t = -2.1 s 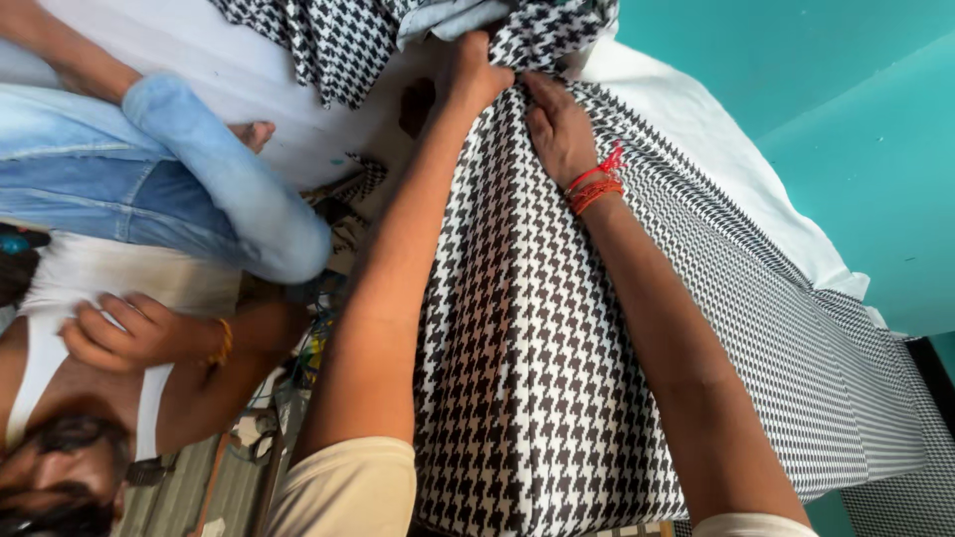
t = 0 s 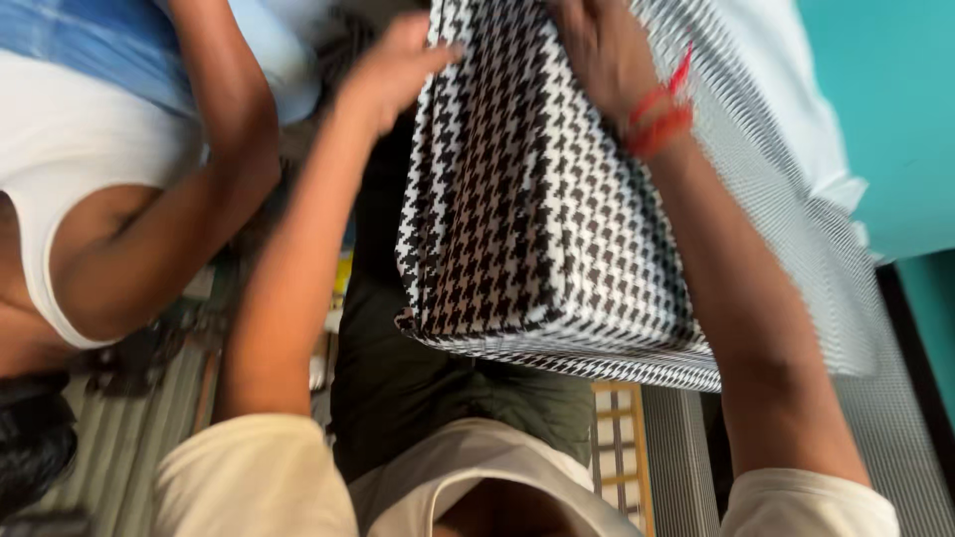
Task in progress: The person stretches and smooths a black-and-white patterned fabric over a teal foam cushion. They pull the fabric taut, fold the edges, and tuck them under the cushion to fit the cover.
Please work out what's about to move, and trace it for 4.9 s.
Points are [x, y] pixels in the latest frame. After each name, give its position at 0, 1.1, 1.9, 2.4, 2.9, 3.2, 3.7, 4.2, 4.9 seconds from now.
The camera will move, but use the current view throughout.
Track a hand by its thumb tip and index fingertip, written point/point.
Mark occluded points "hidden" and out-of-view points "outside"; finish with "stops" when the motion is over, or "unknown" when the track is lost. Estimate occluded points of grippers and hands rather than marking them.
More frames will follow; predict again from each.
black-and-white houndstooth cushion cover: [589, 209] [569, 266] [603, 238] [602, 213] [607, 220] [608, 230] [592, 243] [595, 248] [606, 256]
left hand: [455, 42]/[454, 31] [419, 289]/[435, 271] [431, 292]/[440, 285] [431, 291]/[443, 270] [414, 296]/[429, 259] [417, 293]/[433, 264] [399, 272]/[431, 245] [430, 277]/[441, 263] [466, 276]/[447, 230]

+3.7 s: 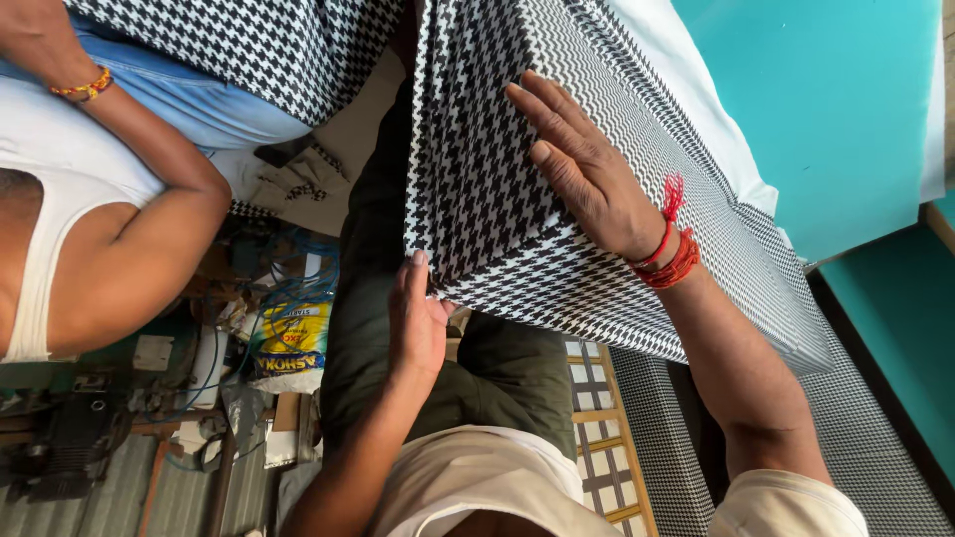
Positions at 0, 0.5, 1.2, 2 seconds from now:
black-and-white houndstooth cushion cover: [582, 194] [584, 202] [591, 215] [591, 202]
left hand: [408, 256]/[432, 237] [432, 267]/[439, 258] [465, 264]/[444, 224] [429, 138]/[431, 134]
right hand: [544, 155]/[518, 91] [551, 146]/[538, 75] [443, 291]/[426, 244] [445, 294]/[416, 270]

